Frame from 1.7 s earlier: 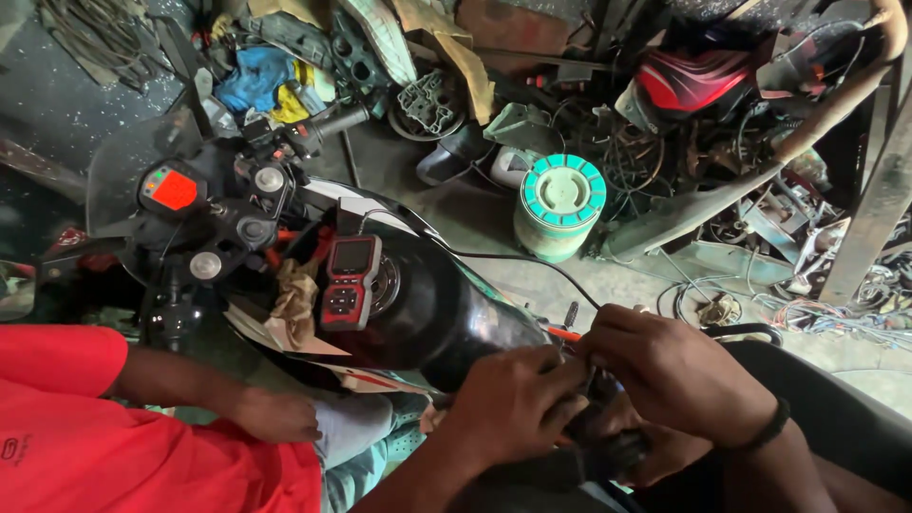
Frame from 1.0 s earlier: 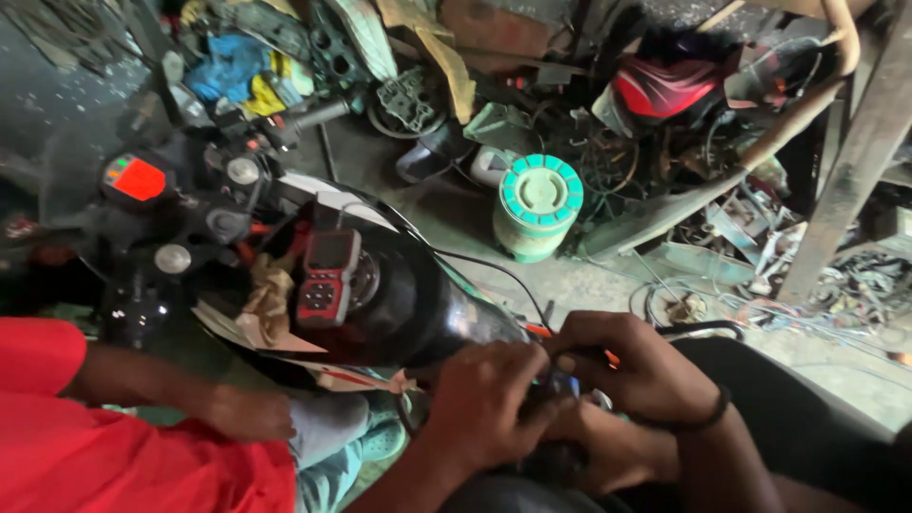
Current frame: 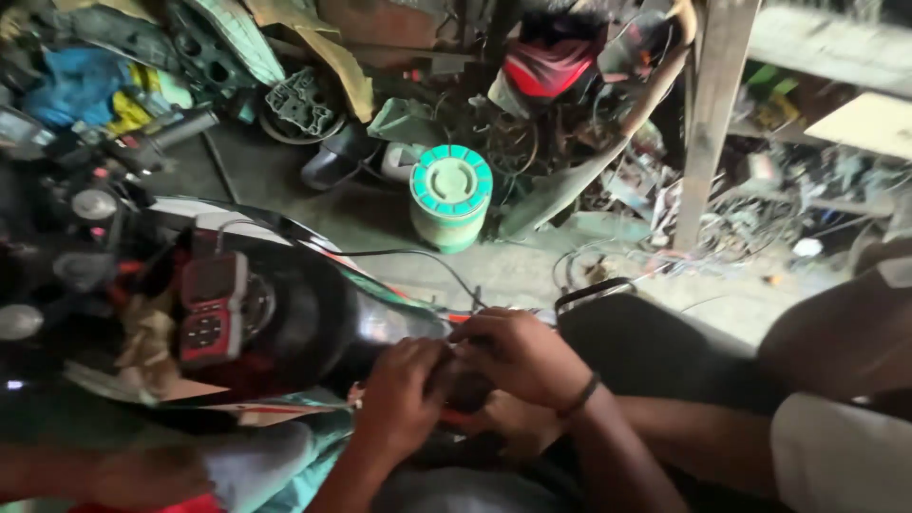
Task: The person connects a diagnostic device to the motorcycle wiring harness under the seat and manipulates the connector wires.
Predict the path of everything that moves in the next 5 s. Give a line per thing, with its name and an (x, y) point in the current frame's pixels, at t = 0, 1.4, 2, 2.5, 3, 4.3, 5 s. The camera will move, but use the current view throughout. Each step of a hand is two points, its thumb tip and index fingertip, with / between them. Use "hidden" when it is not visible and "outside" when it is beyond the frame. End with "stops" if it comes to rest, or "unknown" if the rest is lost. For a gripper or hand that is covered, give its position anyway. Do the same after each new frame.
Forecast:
black diagnostic cable connector: (453, 346) (408, 345) (408, 345) (408, 345) (438, 319) (445, 368) (448, 389)
right hand: (468, 355)/(461, 337) (483, 478)/(431, 429) (498, 461)/(424, 412) (485, 442)/(427, 400) (461, 335)/(442, 314) (471, 370)/(468, 359) (477, 384)/(468, 378)

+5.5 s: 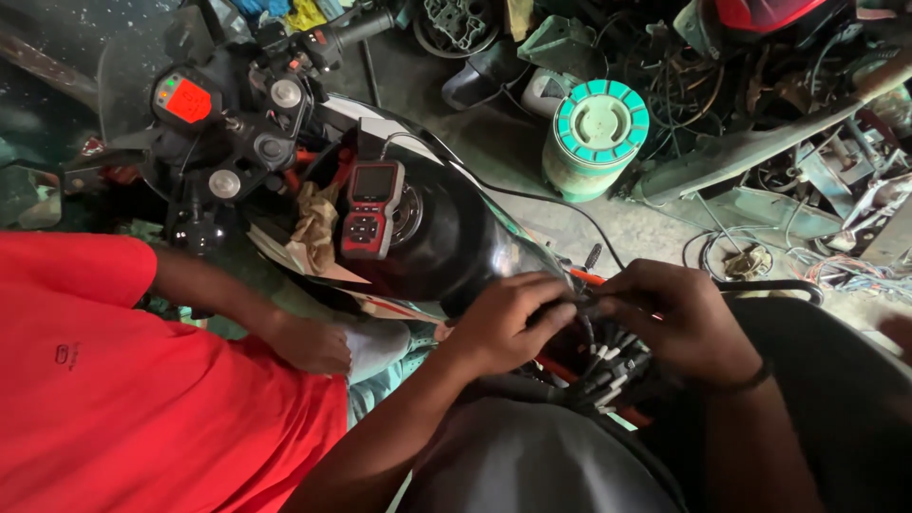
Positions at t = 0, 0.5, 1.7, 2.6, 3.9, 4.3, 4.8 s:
black diagnostic cable connector: (581, 299) (592, 302) (567, 314) (564, 315) (566, 307) (559, 299) (561, 312)
left hand: (574, 310)/(573, 296) (580, 310)/(579, 297) (572, 344)/(556, 303) (575, 336)/(558, 289) (561, 322)/(558, 298) (553, 315)/(546, 298) (556, 327)/(552, 312)
right hand: (607, 309)/(605, 298) (605, 301)/(602, 300) (589, 315)/(581, 307) (582, 324)/(579, 311) (591, 333)/(574, 316) (582, 320)/(574, 314) (590, 324)/(584, 315)

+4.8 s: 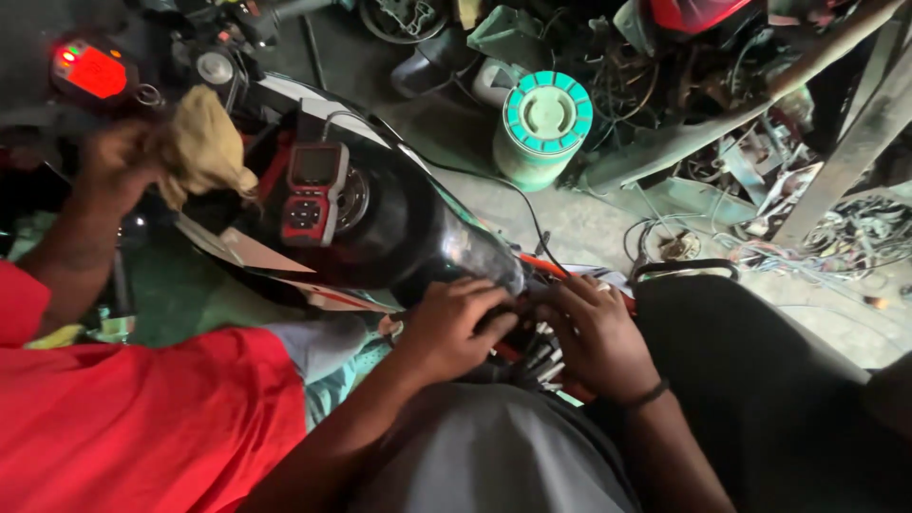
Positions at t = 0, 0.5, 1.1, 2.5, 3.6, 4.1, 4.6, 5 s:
black diagnostic cable connector: (519, 304) (519, 299) (518, 301) (511, 287) (523, 309) (510, 298) (494, 320) (503, 294)
left hand: (514, 321)/(509, 304) (507, 306)/(500, 298) (505, 310)/(506, 298) (504, 299)/(500, 290) (513, 336)/(509, 326) (504, 320)/(500, 285) (501, 350)/(480, 308) (530, 310)/(502, 267)
right hand: (548, 316)/(542, 307) (538, 312)/(533, 302) (534, 315)/(527, 301) (534, 317)/(525, 300) (539, 335)/(531, 326) (532, 307)/(526, 300) (522, 318)/(523, 313) (611, 244)/(603, 225)

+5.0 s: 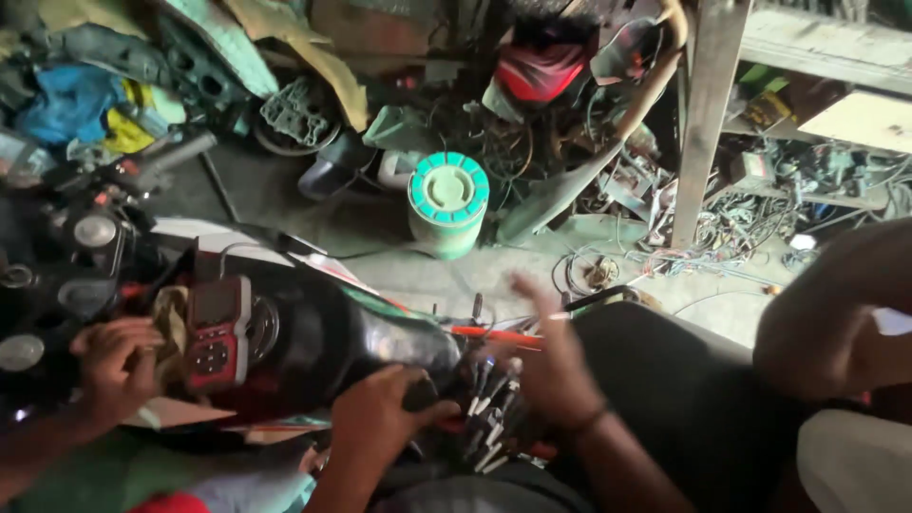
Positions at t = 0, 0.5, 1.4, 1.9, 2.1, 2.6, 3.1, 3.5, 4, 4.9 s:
red and grey diagnostic scanner: (218, 332) (218, 332) (218, 332) (218, 332) (218, 332) (218, 332) (218, 332) (218, 332) (210, 331) (182, 333)
black diagnostic cable connector: (428, 392) (419, 378) (401, 382) (402, 379) (418, 381) (410, 373) (440, 366) (442, 369) (443, 363) (438, 357)
left hand: (456, 402)/(423, 365) (443, 396)/(407, 367) (431, 390)/(387, 355) (420, 396)/(386, 355) (439, 396)/(407, 358) (402, 379)/(363, 344) (244, 347)/(188, 318) (249, 245)/(251, 246) (243, 260)/(249, 254) (227, 239)/(233, 229)
right hand: (508, 323)/(499, 305) (449, 367)/(432, 353) (443, 364)/(430, 343) (424, 364)/(426, 353) (441, 362)/(444, 353) (448, 359)/(448, 348) (491, 349)/(492, 339) (491, 355)/(490, 345) (494, 356)/(491, 346) (494, 352)/(493, 335)

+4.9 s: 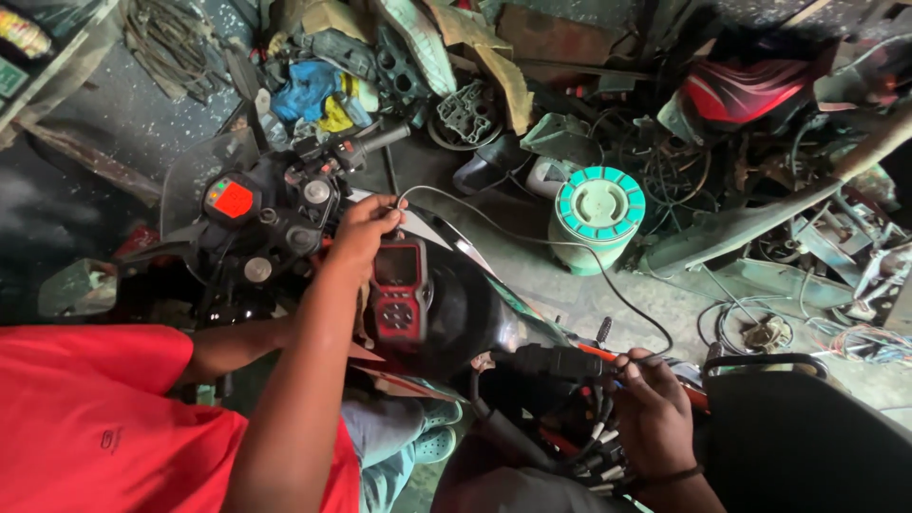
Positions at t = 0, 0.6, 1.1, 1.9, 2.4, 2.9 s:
red and grey diagnostic scanner: (399, 291) (534, 457) (545, 464) (561, 472) (567, 475) (569, 475)
left hand: (400, 214)/(406, 206) (509, 339)/(522, 328) (525, 345)/(534, 335) (520, 355)/(535, 350) (551, 361)/(538, 354) (554, 366)/(561, 350)
right hand: (633, 372)/(635, 355) (645, 356)/(644, 334) (637, 359)/(635, 338) stops

